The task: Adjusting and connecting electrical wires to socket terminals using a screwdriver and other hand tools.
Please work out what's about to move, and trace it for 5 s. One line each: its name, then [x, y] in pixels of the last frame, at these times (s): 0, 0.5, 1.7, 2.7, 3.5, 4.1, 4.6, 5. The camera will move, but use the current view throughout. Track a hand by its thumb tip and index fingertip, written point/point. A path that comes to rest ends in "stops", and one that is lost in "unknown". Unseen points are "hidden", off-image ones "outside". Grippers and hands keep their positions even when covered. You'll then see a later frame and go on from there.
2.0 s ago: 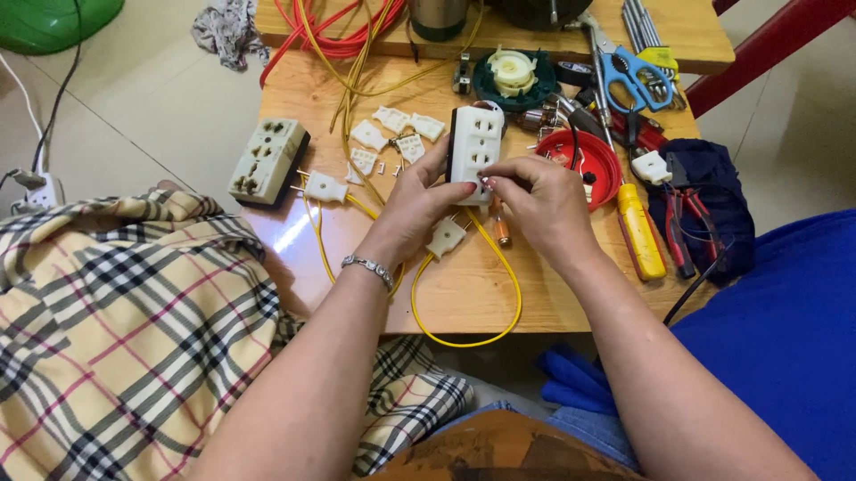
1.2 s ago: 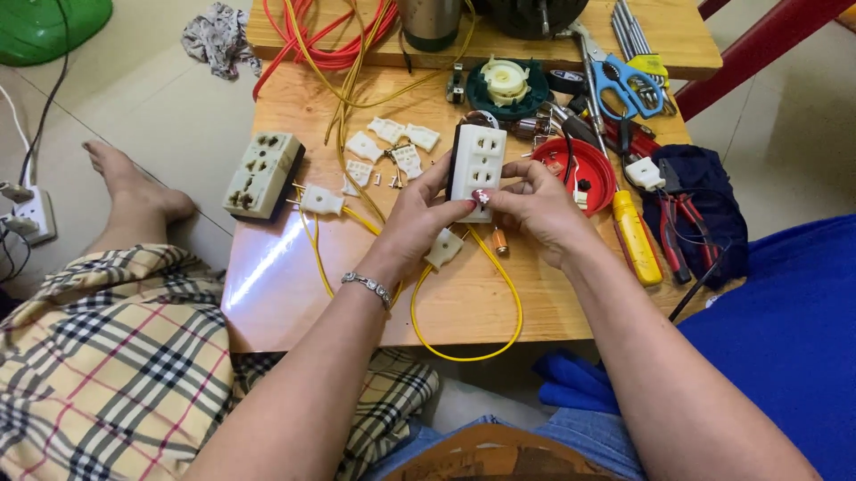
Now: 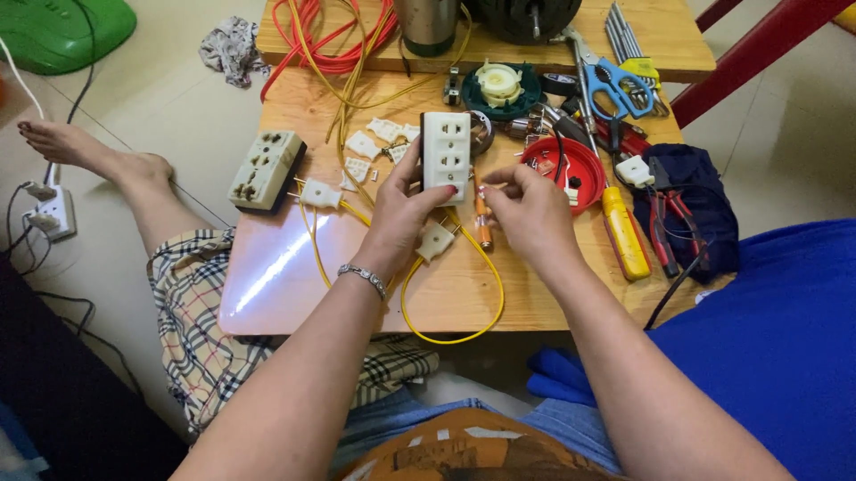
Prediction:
small orange screwdriver: [481, 218] [491, 210] [501, 216] [496, 218] [490, 218] [498, 215] [502, 214] [495, 215]
left hand: [457, 190]/[423, 135] [453, 191]/[417, 142] [457, 189]/[431, 139] [458, 190]/[438, 133] stops
right hand: [481, 195]/[485, 182] [494, 228]/[504, 211] [501, 220]/[494, 204] [500, 222]/[492, 206] [492, 228]/[488, 220] [501, 219]/[501, 213] [502, 227]/[509, 213] [504, 216]/[494, 229]

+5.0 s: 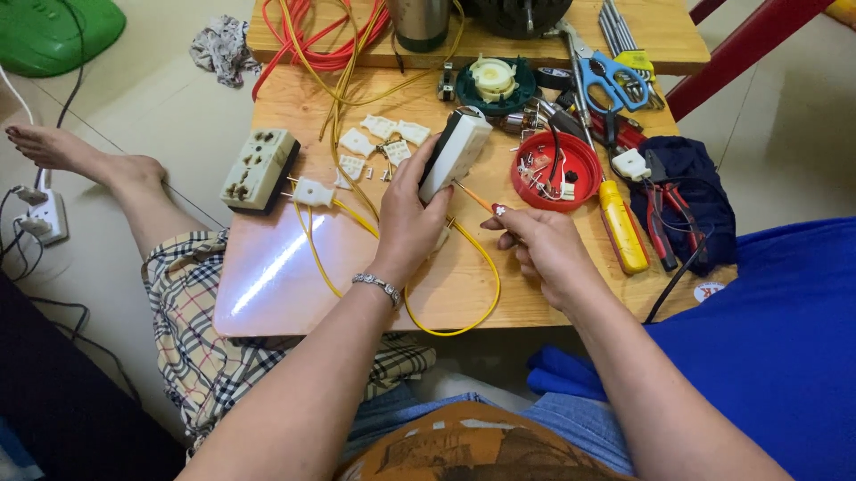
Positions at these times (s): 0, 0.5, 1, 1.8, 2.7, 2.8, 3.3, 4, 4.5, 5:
right hand: [500, 210]/[491, 224] [498, 222]/[503, 206] [492, 220]/[498, 208] [495, 220]/[494, 207] [489, 210]/[486, 208] [487, 209]/[478, 212] [493, 218]/[491, 206] [494, 213]/[486, 201] [491, 222]/[494, 204] [497, 212]/[495, 219]

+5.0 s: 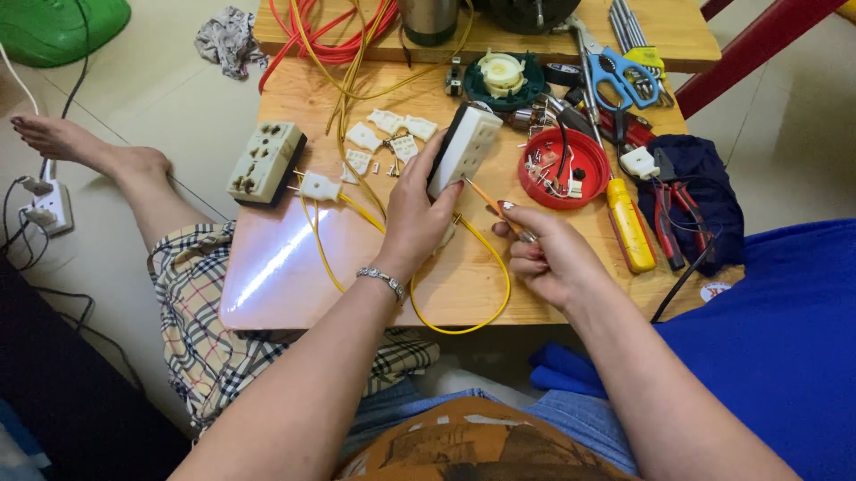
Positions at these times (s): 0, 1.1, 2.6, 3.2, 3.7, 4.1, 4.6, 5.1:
right hand: [502, 208]/[500, 214] [496, 216]/[493, 204] [492, 220]/[485, 205] [491, 213]/[480, 209] [491, 218]/[489, 198] [495, 210]/[487, 207] [486, 214]/[490, 205] [496, 211]/[485, 207]

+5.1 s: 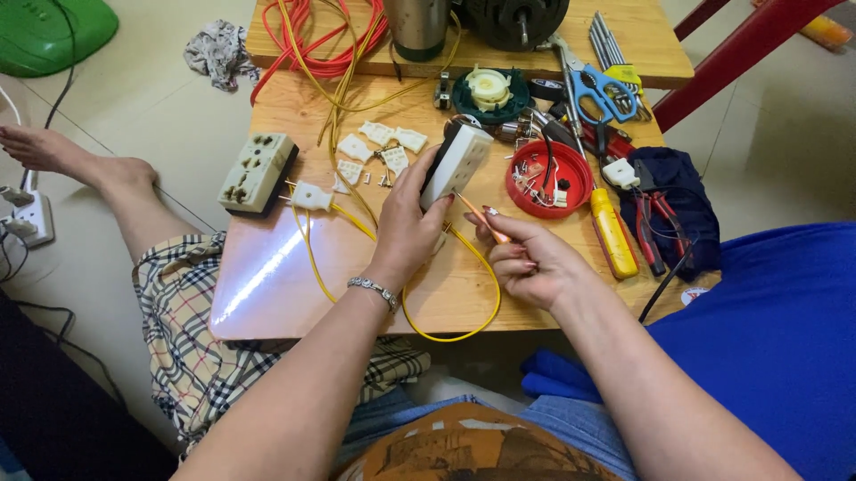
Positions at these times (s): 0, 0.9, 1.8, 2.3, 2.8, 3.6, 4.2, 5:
white power strip with black base: [456, 167] [455, 170] [454, 172] [460, 173] [412, 161] [467, 166] [506, 149] [510, 147]
small orange screwdriver: [487, 223] [484, 216] [479, 217] [488, 225] [508, 214] hidden hidden hidden
left hand: [452, 197]/[438, 142] [452, 201]/[440, 143] [451, 199]/[438, 144] [455, 201]/[446, 146] [417, 174]/[392, 154] [443, 172]/[437, 150] [480, 217]/[477, 168] [453, 202]/[459, 182]
right hand: [489, 217]/[478, 214] [487, 232]/[481, 211] [487, 228]/[477, 215] [490, 219]/[477, 223] [509, 230]/[504, 193] [481, 189]/[480, 186] [533, 165]/[512, 178] [537, 168]/[517, 177]

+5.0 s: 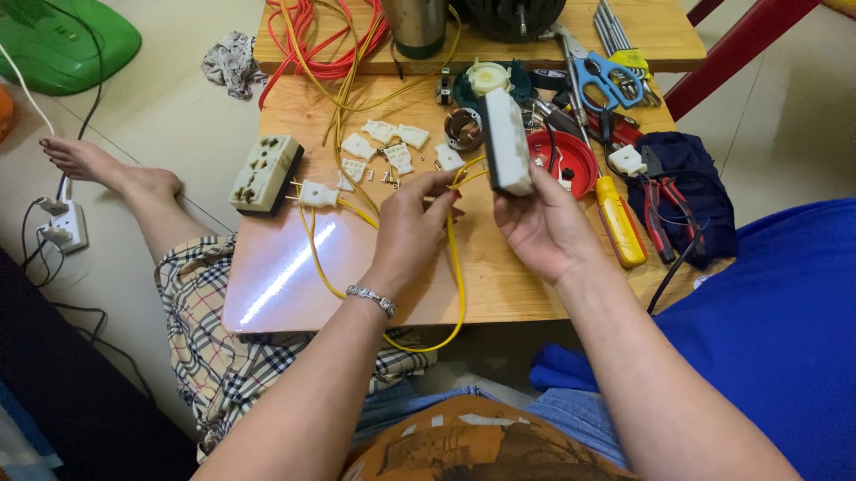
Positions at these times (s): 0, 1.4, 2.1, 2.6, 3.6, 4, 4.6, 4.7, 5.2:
white power strip with black base: [507, 142] [518, 147] [547, 132] [485, 145] [308, 179] [324, 184] [318, 173] [313, 172] [288, 172]
white plug with looped yellow cord: hidden [419, 187] [380, 169] hidden hidden hidden hidden hidden hidden
left hand: [451, 198]/[456, 178] [413, 204]/[391, 209] [372, 150]/[377, 127] [504, 167]/[457, 126] [317, 173]/[304, 166] [314, 179]/[303, 163] [346, 204]/[347, 168] [333, 189]/[345, 164] [326, 199]/[325, 172]
right hand: [535, 161]/[515, 171] [531, 162]/[518, 170] [556, 155]/[537, 149] [490, 191]/[499, 157] [485, 183]/[478, 168] stops

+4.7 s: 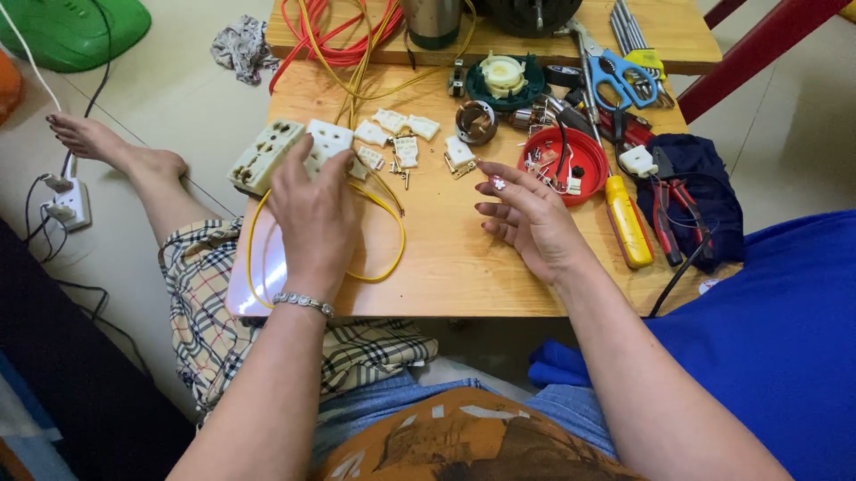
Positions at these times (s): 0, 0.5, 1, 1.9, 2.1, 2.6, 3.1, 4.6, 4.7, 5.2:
white power strip with black base: [321, 160] [296, 159] [306, 174] stops
bunch of white plastic plug parts: [393, 138] [393, 138] [397, 137] [441, 167] [449, 179] [452, 181] [468, 205] [478, 212] stops
left hand: [340, 179]/[353, 154] [333, 189]/[333, 161] [455, 158]/[431, 111] [477, 196]/[457, 147] [500, 202]/[470, 164] [513, 213]/[499, 165] [510, 246]/[515, 205] [462, 203]/[458, 176] [461, 200]/[460, 174] [435, 197]/[443, 173]
right hand: [494, 182]/[487, 165] [493, 181]/[485, 164] [492, 186]/[486, 169] [494, 186]/[486, 171] [515, 177]/[508, 160] [527, 208]/[536, 198] [541, 216]/[545, 203] [513, 221]/[519, 206] [512, 222]/[519, 207] [522, 209]/[519, 197]

